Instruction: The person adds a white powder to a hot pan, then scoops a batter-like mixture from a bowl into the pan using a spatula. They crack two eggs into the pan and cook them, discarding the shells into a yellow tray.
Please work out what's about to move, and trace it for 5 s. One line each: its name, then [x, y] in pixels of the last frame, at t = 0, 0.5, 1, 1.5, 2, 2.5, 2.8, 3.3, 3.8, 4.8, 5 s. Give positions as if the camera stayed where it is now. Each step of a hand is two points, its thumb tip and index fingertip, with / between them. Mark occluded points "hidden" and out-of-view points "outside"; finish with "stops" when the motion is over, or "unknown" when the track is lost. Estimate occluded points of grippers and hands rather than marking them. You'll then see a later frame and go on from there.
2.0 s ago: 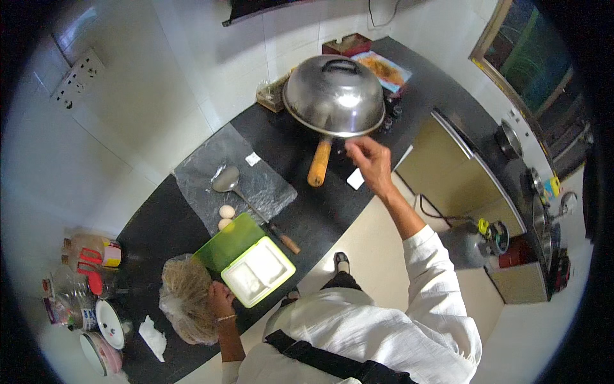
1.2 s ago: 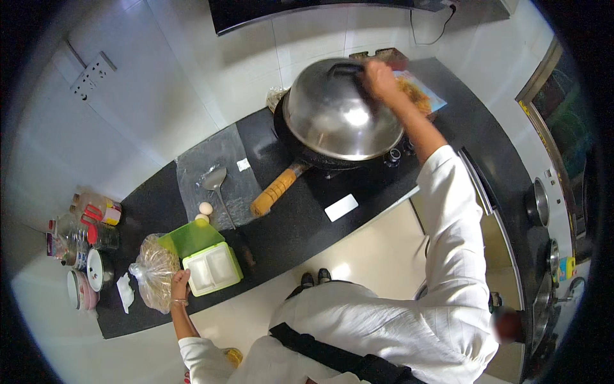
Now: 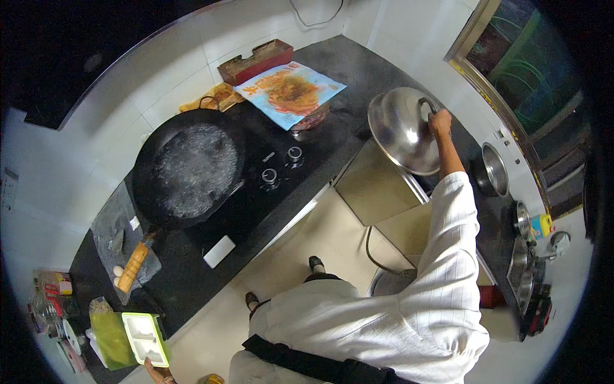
domed steel wok lid: [407, 130] [430, 144] [443, 157] stops
green seasoning box with hinged lid: [142, 339] [167, 347] [160, 347] [165, 337] [190, 330] [218, 320] [219, 312] [219, 308] [216, 302] [216, 295] [217, 297]
small white plastic spoon: hidden hidden hidden hidden hidden hidden [236, 324] [231, 331] [226, 316] [211, 149] [212, 145]
left hand: [146, 359]/[149, 353] [173, 367]/[173, 363] [164, 363]/[164, 362] [175, 356]/[173, 354] [205, 353]/[202, 348] [229, 348]/[220, 343] [228, 345]/[223, 341] [222, 341]/[225, 346] [217, 335]/[220, 339] [218, 325]/[214, 319] [220, 327]/[214, 320]
right hand: [430, 115]/[437, 116] [448, 132]/[452, 135] [460, 150]/[463, 151] [460, 144]/[467, 144] [352, 131]/[349, 130] [262, 308]/[245, 304] [245, 315]/[238, 312] [242, 322]/[235, 322] [228, 304]/[232, 304] [226, 135]/[224, 137] [225, 136]/[223, 137]

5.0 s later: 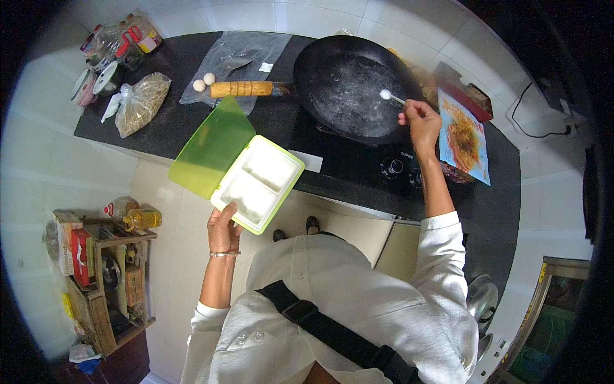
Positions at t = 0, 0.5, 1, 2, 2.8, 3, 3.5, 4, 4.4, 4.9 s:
green seasoning box with hinged lid: [255, 182] [254, 184] [259, 185] [259, 187] [260, 186] [259, 186] [259, 184] [205, 163] [178, 83] [198, 53]
small white plastic spoon: [392, 97] [383, 98] [267, 200] [272, 201] [382, 104] [381, 102] [271, 188] hidden hidden hidden
left hand: [233, 204]/[235, 194] [234, 205]/[235, 197] [237, 205]/[239, 197] [239, 204]/[240, 201] [239, 205]/[240, 199] [239, 206]/[241, 201] [242, 206]/[243, 201] [195, 187]/[195, 183] [167, 101]/[174, 102] [188, 63]/[193, 66]
right hand: [408, 104]/[405, 103] [405, 110]/[403, 106] [288, 206]/[284, 201] [291, 192]/[289, 194] [396, 115]/[394, 113] [397, 117]/[395, 113] [291, 190]/[289, 181] [282, 182]/[278, 177] [240, 159]/[239, 157] [251, 158]/[252, 158]

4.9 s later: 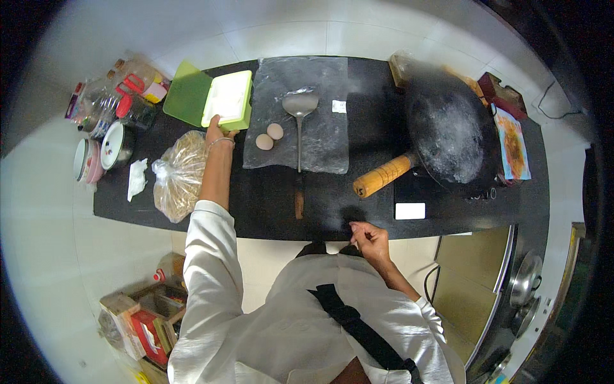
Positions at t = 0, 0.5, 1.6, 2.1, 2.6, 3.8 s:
green seasoning box with hinged lid: [225, 100] [218, 97] [194, 90] stops
white enamel lid with black knob: [112, 145] [112, 145] [112, 145] [118, 142] [111, 152] [141, 158]
steel bowl of pale yellow mixture: [126, 151] [126, 151] [126, 151] [126, 151] [126, 151] [114, 143]
metal spatula with wooden handle: [299, 151] [299, 151] [299, 151] [299, 151] [299, 151] [315, 148]
left hand: [216, 115]/[221, 116] [205, 106]/[211, 108] [121, 156]/[121, 157] [118, 140]/[115, 139] [114, 153]/[112, 150] [113, 157]/[118, 158]
right hand: [352, 228]/[349, 226] [356, 226]/[353, 224] [324, 197]/[319, 187] [324, 196]/[321, 179] [323, 195]/[324, 180] [328, 197]/[323, 185]

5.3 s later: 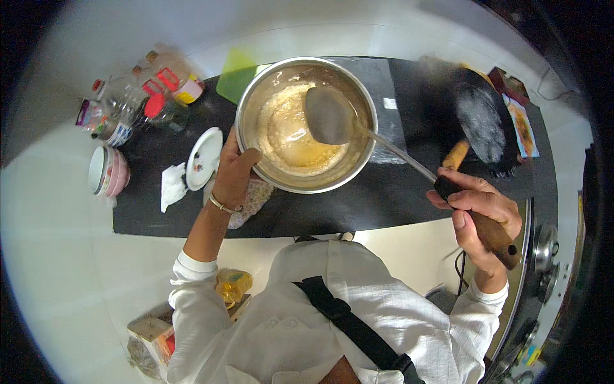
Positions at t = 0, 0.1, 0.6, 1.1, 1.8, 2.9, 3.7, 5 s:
steel bowl of pale yellow mixture: [306, 125] [316, 125] [324, 126] [326, 126] [329, 126] [345, 85] [245, 108] [133, 167]
metal spatula with wooden handle: [403, 156] [410, 163] [398, 186] [407, 192] [392, 227] [456, 254] [393, 222] [296, 250]
left hand: [256, 153]/[254, 120] [265, 149]/[266, 116] [273, 140]/[277, 104] [275, 138]/[279, 99] [274, 146]/[280, 104] [303, 109]/[302, 76] [205, 144]/[207, 117] [131, 186]/[125, 180]
right hand: [451, 212]/[450, 201] [455, 221]/[456, 211] [450, 238]/[448, 230] [465, 229]/[456, 222] [455, 262]/[448, 249] [481, 316]/[482, 301] [386, 254]/[385, 237] [213, 232]/[212, 228]

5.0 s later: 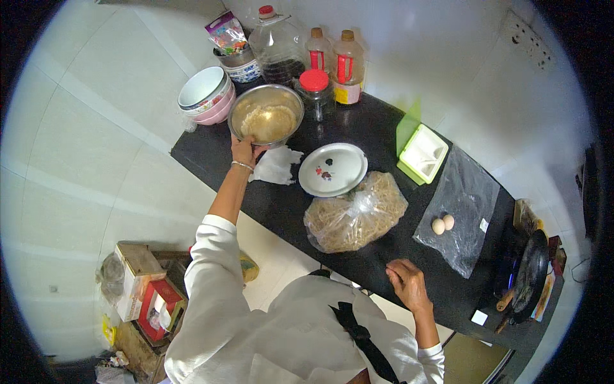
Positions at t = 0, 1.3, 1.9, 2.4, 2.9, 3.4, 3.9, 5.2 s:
white enamel lid with black knob: [333, 170] [339, 170] [263, 112] [261, 111] [264, 110] [289, 111] [367, 133] [367, 133]
steel bowl of pale yellow mixture: [266, 115] [285, 124] stops
metal spatula with wooden handle: [513, 311] [513, 311] [513, 311] [513, 311] [513, 311] [513, 311] [513, 311] [557, 292]
left hand: [253, 137]/[244, 122] [334, 166]/[333, 159] [259, 108]/[259, 104] [259, 106]/[259, 102] [262, 104]/[261, 103] [292, 107]/[289, 91] [438, 184]/[445, 171] [487, 286]/[495, 282]
right hand: [390, 272]/[391, 267] [377, 269]/[378, 264] [367, 268]/[369, 262] [367, 273]/[368, 266] [369, 276]/[371, 270] [416, 291]/[416, 288] [484, 321]/[486, 319] [547, 300]/[551, 294]

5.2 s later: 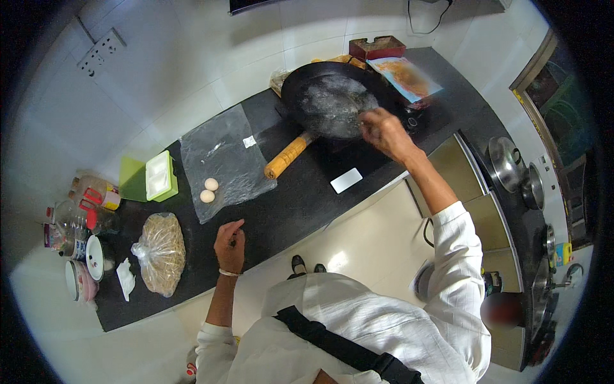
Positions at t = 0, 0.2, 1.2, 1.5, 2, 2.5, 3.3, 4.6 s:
metal spatula with wooden handle: [357, 112] [378, 100] [362, 127] [367, 122] [370, 106] [371, 113] [366, 110] [230, 180]
left hand: [239, 231]/[241, 221] [235, 234]/[237, 226] [248, 233]/[251, 225] [245, 236]/[248, 228] [249, 230]/[251, 221] [259, 228]/[262, 219] [259, 230]/[262, 222] [228, 223]/[229, 215]
right hand: [367, 130]/[364, 120] [392, 114]/[391, 104] [405, 134]/[399, 132] [402, 141]/[397, 136] [387, 153]/[386, 143] [387, 169]/[385, 159] [383, 170]/[381, 160] [258, 220]/[254, 214]

